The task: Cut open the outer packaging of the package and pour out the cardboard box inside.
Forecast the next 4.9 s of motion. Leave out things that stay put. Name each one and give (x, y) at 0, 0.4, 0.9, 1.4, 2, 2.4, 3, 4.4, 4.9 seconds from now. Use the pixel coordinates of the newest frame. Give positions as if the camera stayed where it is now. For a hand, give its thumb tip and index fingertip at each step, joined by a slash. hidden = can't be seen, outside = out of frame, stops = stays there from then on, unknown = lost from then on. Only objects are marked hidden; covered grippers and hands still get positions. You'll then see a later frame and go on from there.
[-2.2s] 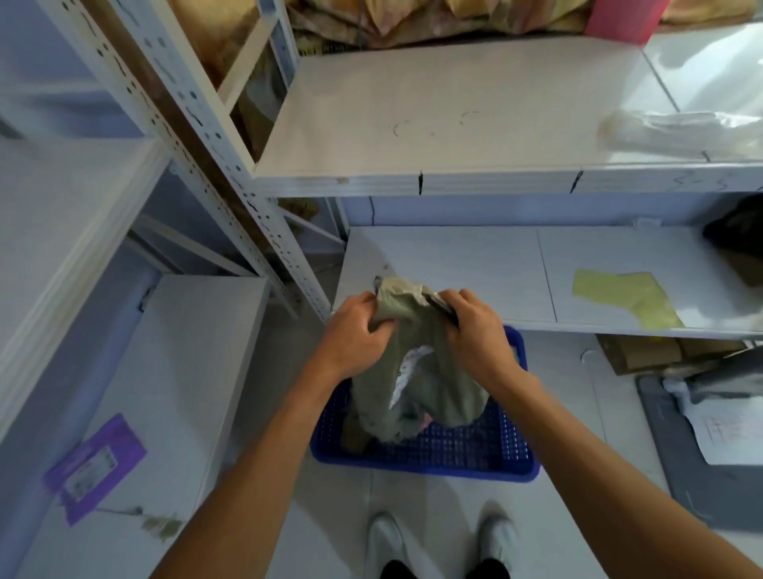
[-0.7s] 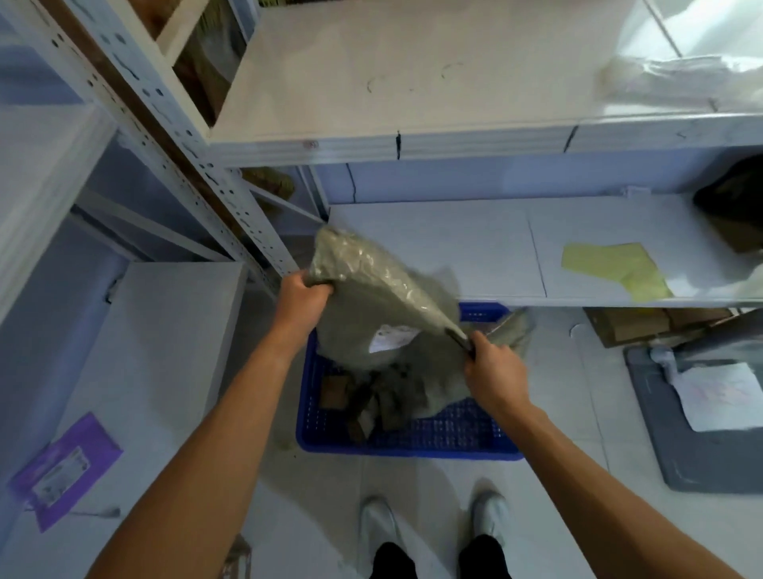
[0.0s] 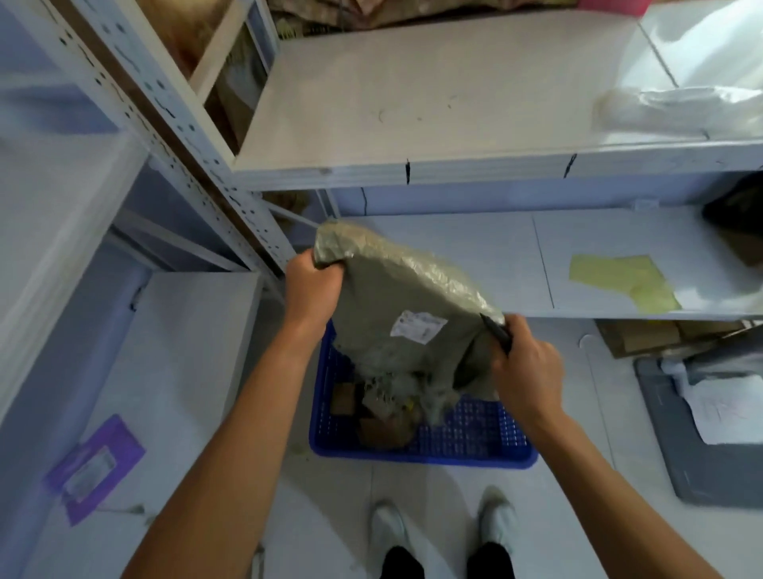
green woven sack: (405, 316) (405, 313) (414, 300) (401, 290) (401, 310) (411, 313) (437, 326) (425, 313) (474, 305)
black paper cutter: (497, 332) (498, 322) (512, 314) (511, 306) (498, 337) (517, 324) (485, 281) (583, 214) (529, 188)
left hand: (338, 259)/(348, 262) (336, 257)/(342, 262) (333, 263)/(355, 246) (357, 196)/(361, 201) (356, 237)/(358, 227) (364, 257)/(368, 240) (364, 227)/(388, 221) (310, 241)/(299, 238) (458, 280)/(427, 231)
right hand: (500, 334)/(499, 323) (499, 323)/(504, 319) (504, 311)/(509, 306) (504, 307)/(510, 302) (496, 335)/(500, 333) (495, 325)/(499, 299) (469, 307)/(467, 261) (550, 240)/(563, 255) (489, 201)/(478, 232)

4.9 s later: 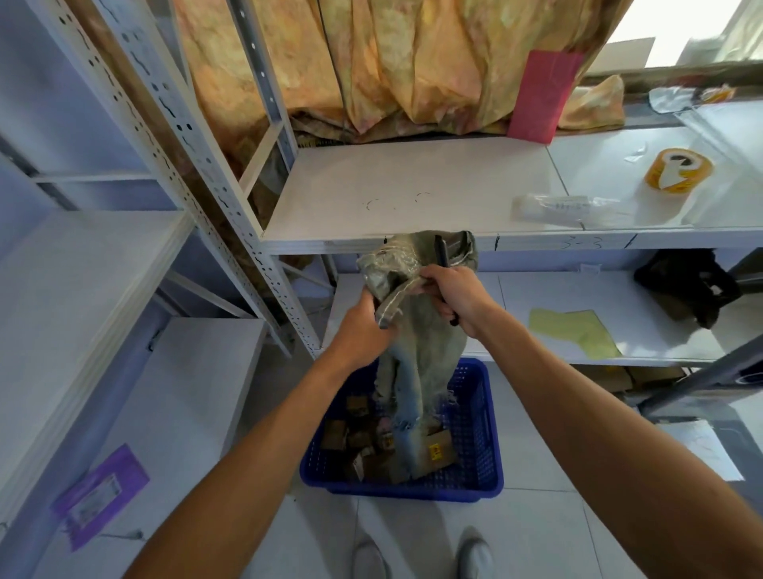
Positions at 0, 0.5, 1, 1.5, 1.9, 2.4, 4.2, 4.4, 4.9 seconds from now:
green woven sack: (417, 334) (374, 335) (365, 344) (448, 423) (397, 376) (391, 348) (381, 373) (403, 396) (441, 441)
black paper cutter: (445, 265) (449, 305) (449, 303) (460, 287) (441, 293) (460, 270) (421, 308) (426, 316) (458, 350)
left hand: (407, 319)/(390, 289) (333, 234)/(350, 239) (241, 244)/(277, 245) (357, 361)/(361, 358) (336, 308)/(338, 297) (335, 319)/(328, 304) (366, 317)/(335, 308) (382, 328)/(398, 320) (447, 408)/(454, 388)
right hand: (423, 271)/(417, 290) (420, 321)/(438, 297) (426, 309)/(439, 319) (439, 299)/(458, 305) (436, 314)/(435, 305) (449, 289)/(465, 293) (391, 328)/(397, 329) (403, 337)/(409, 342) (446, 357)/(458, 351)

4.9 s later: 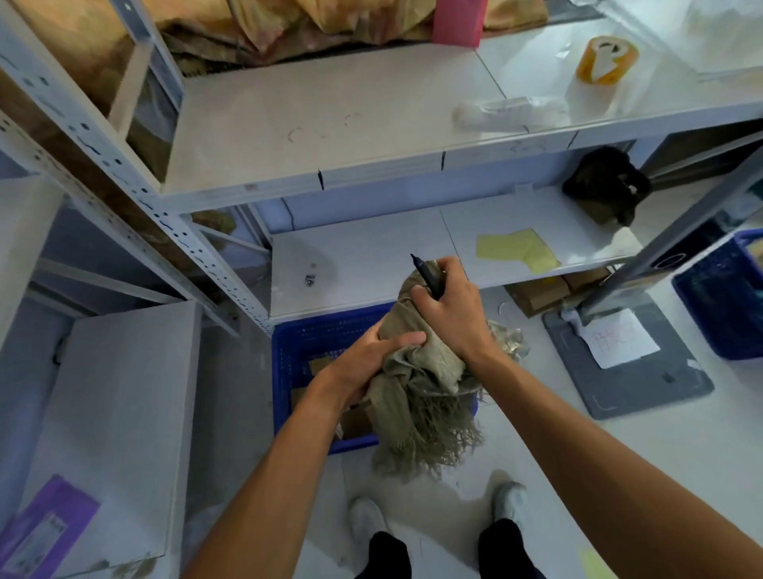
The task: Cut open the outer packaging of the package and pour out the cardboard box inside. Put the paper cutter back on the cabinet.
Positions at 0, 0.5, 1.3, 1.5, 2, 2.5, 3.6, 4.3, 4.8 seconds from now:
green woven sack: (427, 376) (533, 364) (526, 360) (520, 359) (502, 363) (492, 367) (522, 366) stops
black paper cutter: (429, 276) (521, 291) (542, 341) (537, 342) (513, 350) (492, 360) (538, 356) (518, 352) (492, 346)
left hand: (430, 339)/(429, 319) (517, 362)/(499, 328) (505, 369)/(503, 362) (506, 366)/(501, 359) (494, 363)/(486, 365) (478, 375)/(464, 360) (508, 360)/(488, 351) (494, 364)/(475, 366) (442, 373)/(434, 386)
right hand: (417, 286)/(429, 277) (509, 297)/(511, 286) (531, 342)/(530, 343) (524, 347)/(529, 345) (503, 351)/(513, 351) (489, 366)/(499, 358) (543, 353)/(550, 357) (573, 377)/(577, 381) (492, 351)/(505, 364)

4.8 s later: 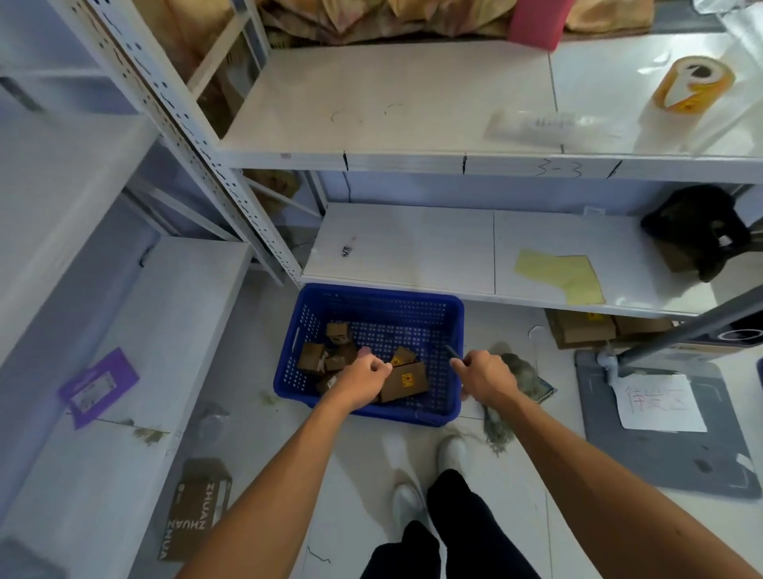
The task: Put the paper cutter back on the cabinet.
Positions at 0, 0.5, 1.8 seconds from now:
black paper cutter: (454, 355) (449, 295) (404, 272)
left hand: (391, 362)/(387, 373) (403, 298)/(402, 308) (396, 288)/(401, 271)
right hand: (451, 359)/(462, 375) (450, 304)/(452, 309) (410, 273)/(415, 272)

